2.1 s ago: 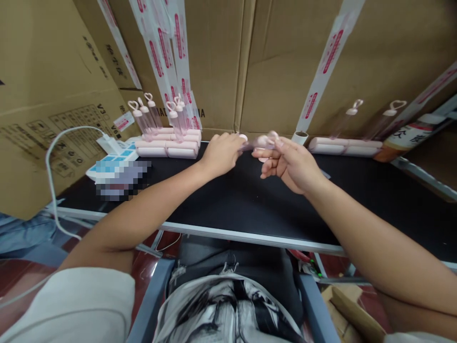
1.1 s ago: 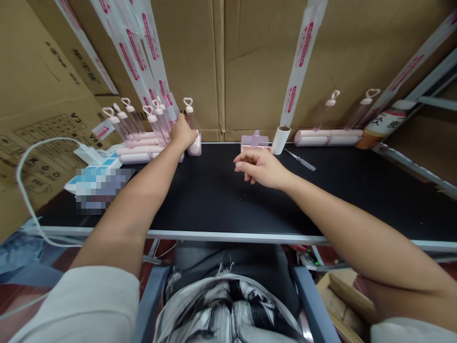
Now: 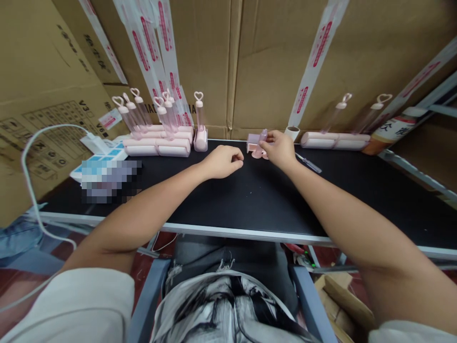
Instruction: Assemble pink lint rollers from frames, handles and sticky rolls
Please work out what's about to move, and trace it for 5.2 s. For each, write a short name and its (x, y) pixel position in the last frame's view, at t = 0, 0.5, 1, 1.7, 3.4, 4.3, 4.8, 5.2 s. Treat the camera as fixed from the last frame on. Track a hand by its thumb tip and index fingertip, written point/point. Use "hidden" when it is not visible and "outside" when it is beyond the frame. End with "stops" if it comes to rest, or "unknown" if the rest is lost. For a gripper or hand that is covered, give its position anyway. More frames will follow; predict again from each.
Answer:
translucent purple handle tube: (263, 136) (259, 168) (239, 160) (238, 151) (235, 171) (230, 171) stops
pink heart-loop handle cap: hidden hidden hidden (260, 148) (253, 174) stops
white sticky roll: (291, 134) (291, 134) (291, 134) (291, 134) hidden (233, 135) (239, 141) (240, 144)
round pink roll end plug: (257, 154) (257, 154) (257, 154) (257, 154) (257, 154) (257, 154) (262, 150) (266, 147)
left hand: (239, 164)/(242, 164) (243, 164)/(253, 152) (231, 164)/(232, 158) (232, 158)/(234, 153) (230, 173)/(229, 170) (232, 143)/(224, 132) (239, 148)/(230, 139) (240, 151)/(232, 142)
right hand: (261, 142)/(262, 137) (251, 152)/(252, 161) (269, 151)/(269, 152) (255, 149)/(266, 147) unknown

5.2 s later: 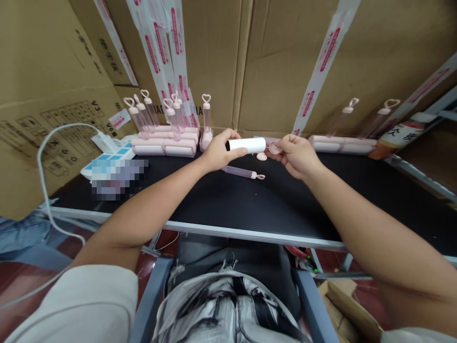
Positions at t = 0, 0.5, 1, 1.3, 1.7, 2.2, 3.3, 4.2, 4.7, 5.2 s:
white sticky roll: (246, 146) (250, 147) (248, 141) (241, 133) (228, 128) (234, 141) (249, 150) (240, 145) (238, 143) (234, 136)
round pink roll end plug: (274, 149) (270, 147) (267, 139) (259, 138) (245, 144) hidden hidden hidden hidden hidden
round pink roll end plug: (261, 157) (261, 157) (261, 157) (261, 157) (261, 157) (261, 157) (261, 144) hidden hidden hidden
pink roller frame: (266, 152) (266, 152) (266, 152) (266, 152) (266, 152) (266, 152) hidden (268, 151) (265, 153) (256, 150)
left hand: (246, 152)/(238, 143) (250, 155)/(242, 145) (252, 147)/(238, 139) (245, 134)/(230, 128) (239, 119)/(233, 116) (246, 151)/(241, 135) (255, 163)/(253, 145) (254, 149)/(245, 129) (249, 141)/(241, 124) (238, 134)/(234, 108)
right hand: (269, 142)/(284, 147) (267, 139)/(274, 149) (267, 146)/(262, 129) (255, 162)/(257, 129) (257, 173)/(246, 139) (265, 159)/(259, 150) (260, 148)/(265, 146) (276, 154)/(287, 146) (279, 161)/(275, 154) (272, 151)/(271, 147)

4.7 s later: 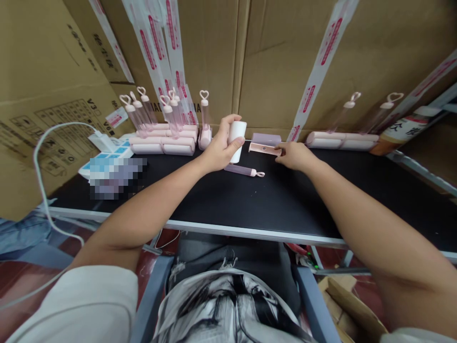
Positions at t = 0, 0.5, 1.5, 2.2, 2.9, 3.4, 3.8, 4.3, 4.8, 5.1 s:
translucent purple handle tube: (238, 170) (238, 170) (238, 170) (238, 170) (238, 170) (238, 170) (238, 170) (251, 147) stops
white sticky roll: (236, 140) (232, 133) hidden (247, 153) (242, 159) (241, 156) (229, 141) (219, 130) (221, 132) (222, 133)
pink roller frame: (265, 150) (255, 147) (260, 168) (251, 167) (247, 170) (244, 165) (237, 148) (229, 135) (231, 137) (232, 139)
left hand: (248, 138)/(239, 121) (237, 130)/(232, 104) unknown
right hand: (279, 158)/(274, 151) (271, 148)/(271, 144) (261, 139)/(263, 150) (259, 139)/(252, 156) (247, 154)/(249, 161) (253, 152)/(260, 149) (243, 169)/(243, 161) (259, 155)/(258, 152) (257, 156)/(255, 154) (257, 157)/(250, 156)

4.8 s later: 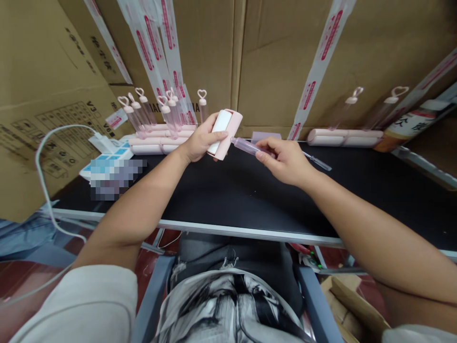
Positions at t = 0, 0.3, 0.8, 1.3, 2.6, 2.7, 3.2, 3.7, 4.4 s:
translucent purple handle tube: (248, 147) (248, 149) (247, 151) (247, 153) (252, 153) (257, 151) (225, 125) (224, 122) (217, 120)
pink heart-loop handle cap: hidden hidden hidden hidden hidden (274, 148) (222, 103) (217, 100) (194, 108)
white sticky roll: (219, 131) (220, 132) (224, 135) (226, 137) hidden hidden (233, 155) (237, 153) (250, 133)
pink roller frame: (228, 136) (229, 138) (232, 141) (234, 144) (235, 157) (234, 156) (228, 149) (232, 147) (240, 131)
translucent purple roller cover: (266, 136) (266, 136) (266, 136) (266, 136) (266, 136) (266, 136) (262, 140) (266, 147) (260, 142)
left hand: (231, 134)/(229, 116) (233, 138)/(230, 116) (237, 140)/(233, 121) (240, 144)/(235, 123) (245, 168)/(249, 139) (242, 166)/(251, 144) (231, 145)/(230, 136) (231, 141)/(228, 131) (238, 131)/(224, 121)
right hand: (256, 155)/(254, 153) (256, 156)/(249, 155) (253, 159)/(245, 153) (254, 159)/(246, 156) (255, 149)/(264, 148) (257, 147)/(265, 148) (267, 144)/(266, 135) (266, 150)/(271, 136) (259, 144)/(260, 133)

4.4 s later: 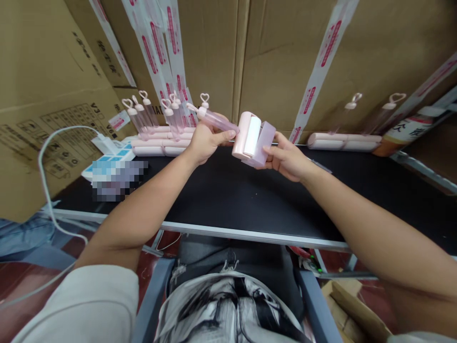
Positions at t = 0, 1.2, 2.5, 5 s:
translucent purple handle tube: (220, 123) (207, 120) (209, 128) (158, 134)
pink heart-loop handle cap: (198, 111) (200, 94) (204, 106) (149, 115)
white sticky roll: (252, 136) (217, 153) (215, 157) (166, 159)
pink roller frame: (242, 134) (215, 143) (213, 150) (165, 151)
translucent purple roller cover: (261, 146) (218, 155) (215, 161) (166, 161)
left hand: (241, 134)/(226, 124) (222, 129)/(212, 119) (215, 135)/(211, 117) (246, 168)/(251, 160)
right hand: (261, 147)/(262, 136) (246, 161)/(245, 150) (244, 168)/(243, 160) (324, 135)/(334, 129)

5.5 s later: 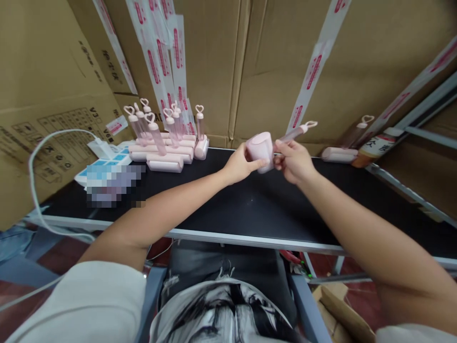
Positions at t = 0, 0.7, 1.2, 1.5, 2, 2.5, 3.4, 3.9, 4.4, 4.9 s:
pink roller frame with translucent handle: (271, 148) (282, 147) (234, 153) (233, 162) (223, 151) (232, 165) (236, 189) (238, 192) stops
translucent purple roller cover: (257, 156) (239, 149) stops
white sticky roll: (259, 153) (271, 153) (222, 153) (221, 161) (212, 151) (222, 161) (237, 175) (229, 165) (237, 169) (238, 168)
pink heart-loop handle cap: (308, 127) (327, 130) (275, 155) (270, 167) (286, 153) hidden hidden hidden hidden hidden
left hand: (267, 163)/(257, 145) (236, 157)/(238, 142) (241, 158)/(231, 150) (237, 168)/(230, 155) (231, 150)/(222, 149) (238, 165)/(231, 153) (244, 189)/(243, 179) (229, 173)/(234, 161) (235, 179)/(239, 164) (236, 177)/(237, 160)
right hand: (273, 137)/(280, 146) (286, 139)/(293, 146) (286, 138)/(268, 157) (268, 159)/(263, 169) (277, 155)/(278, 149) (258, 172)/(257, 165) (246, 184)/(254, 174) (248, 182)/(248, 178) (253, 172)/(247, 160) (252, 171)/(248, 165)

